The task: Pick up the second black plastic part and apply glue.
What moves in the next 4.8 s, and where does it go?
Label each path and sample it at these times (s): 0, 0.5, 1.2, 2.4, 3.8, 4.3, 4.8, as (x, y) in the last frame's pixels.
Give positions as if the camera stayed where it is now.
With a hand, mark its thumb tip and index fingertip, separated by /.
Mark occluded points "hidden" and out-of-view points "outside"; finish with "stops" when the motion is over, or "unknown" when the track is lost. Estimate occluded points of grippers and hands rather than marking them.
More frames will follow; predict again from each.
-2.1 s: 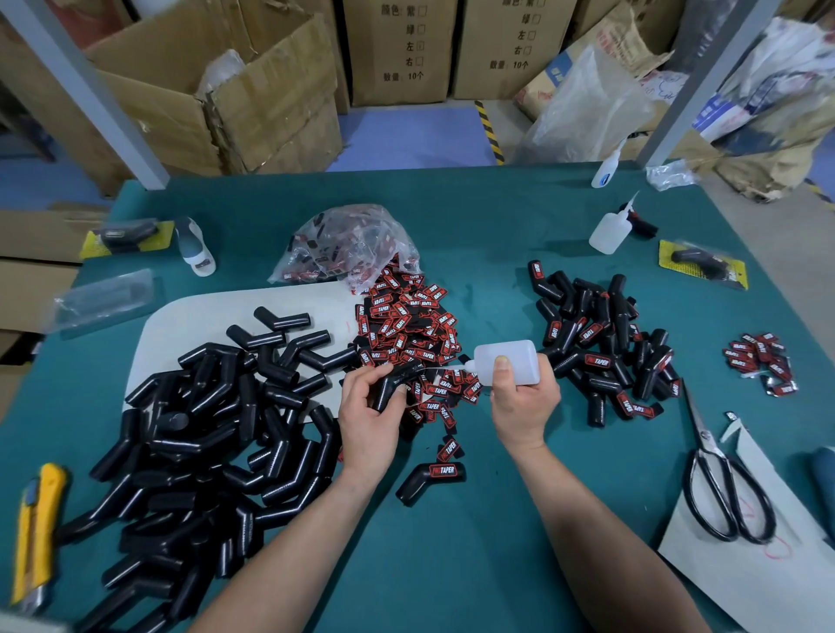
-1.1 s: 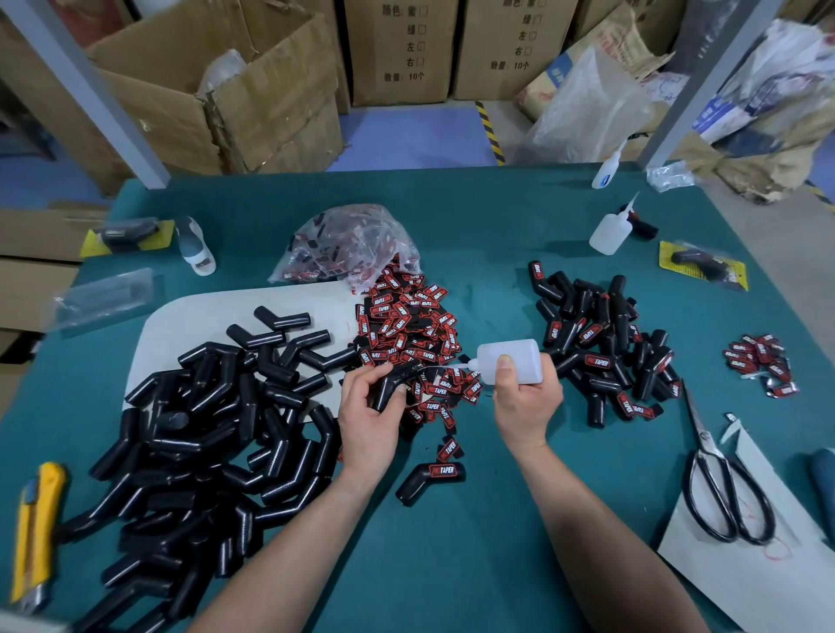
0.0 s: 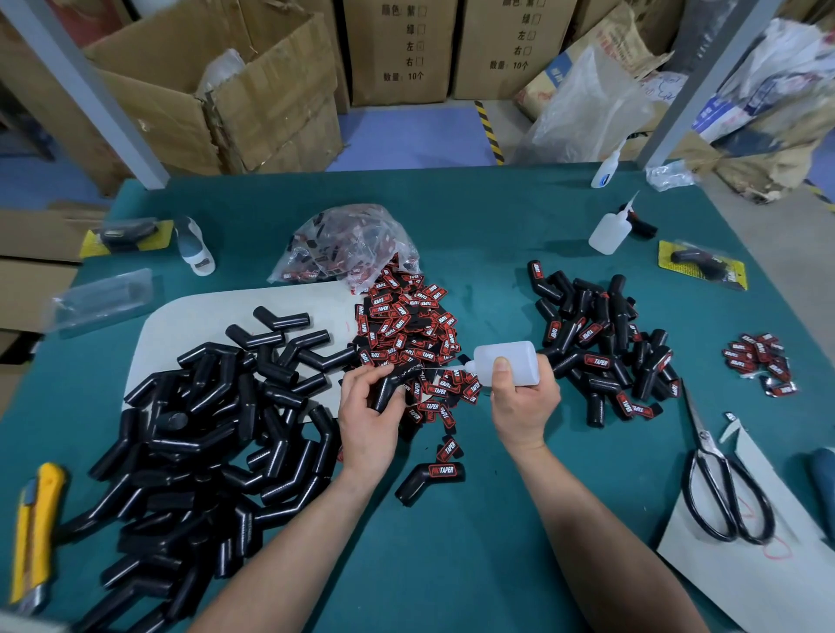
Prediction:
white needle-tip glue bottle: (505, 364) (504, 365) (503, 364) (495, 349) (489, 390) stops
left hand: (400, 387)/(393, 365) (399, 388)/(391, 367) (400, 389)/(392, 369) (401, 384)/(393, 360) (386, 379)/(371, 361) stops
right hand: (502, 359)/(510, 372) (501, 359)/(508, 371) (501, 360)/(509, 371) (480, 352)/(496, 339) (488, 380)/(497, 379) stops

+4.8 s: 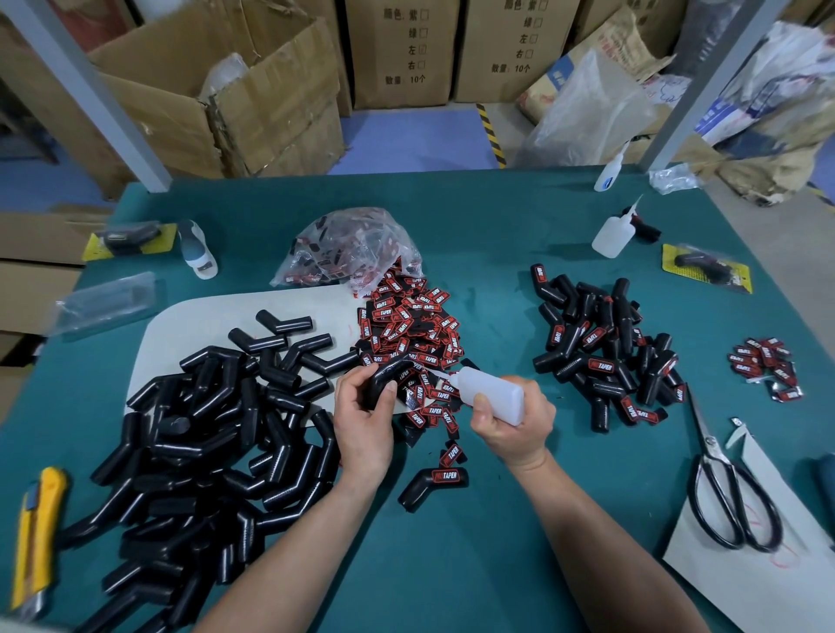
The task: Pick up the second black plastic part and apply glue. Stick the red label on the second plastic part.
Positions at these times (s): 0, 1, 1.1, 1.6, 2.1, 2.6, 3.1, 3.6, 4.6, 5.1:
black angled plastic part: (388, 372) (388, 374) (389, 374) (384, 371) (386, 371) (387, 371) (379, 373) (390, 373) (405, 380) (410, 385)
white needle-tip glue bottle: (489, 394) (485, 397) (485, 398) (491, 396) (486, 399) (489, 346) stops
small red label: hidden hidden hidden hidden hidden hidden hidden hidden (445, 376) (427, 387)
left hand: (390, 384)/(375, 365) (391, 383)/(376, 362) (390, 383)/(377, 363) (387, 382)/(373, 366) (389, 383)/(375, 365) (390, 380)/(378, 361) (381, 382)/(372, 362) (392, 382)/(381, 358) (405, 389)/(392, 366) (415, 397)/(407, 369)
right hand: (486, 383)/(502, 379) (482, 386)/(497, 381) (480, 387)/(497, 381) (485, 385)/(501, 380) (479, 391)/(495, 384) (482, 359)/(493, 348) (465, 377)/(463, 370) (430, 413)/(438, 408) (462, 374)/(459, 366) (440, 383)/(437, 382)

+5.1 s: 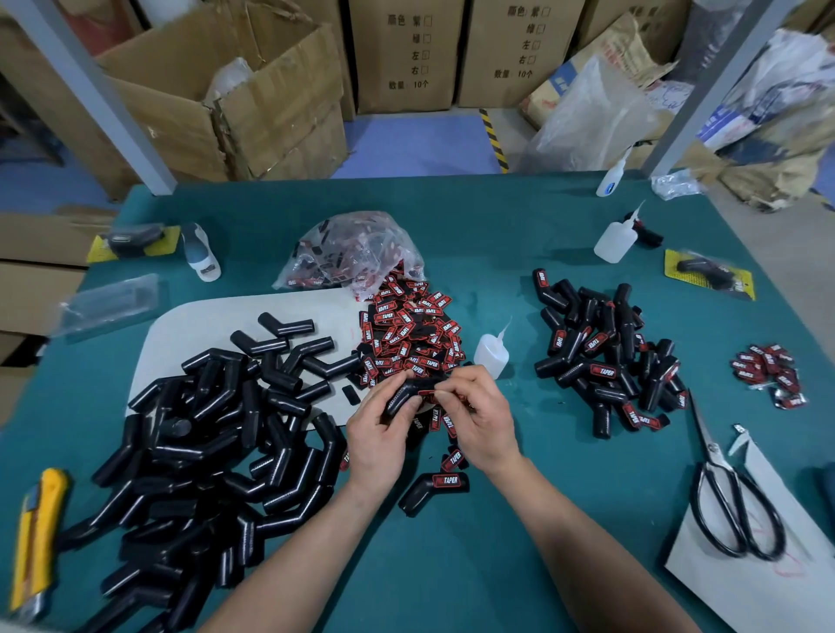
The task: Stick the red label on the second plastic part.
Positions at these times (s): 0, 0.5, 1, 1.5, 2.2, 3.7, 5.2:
right hand: (441, 387)/(438, 386) (440, 386)/(437, 382) (441, 385)/(438, 383) (440, 385)/(437, 382) (439, 387)/(437, 381) (429, 390)/(430, 402) (428, 390)/(430, 405)

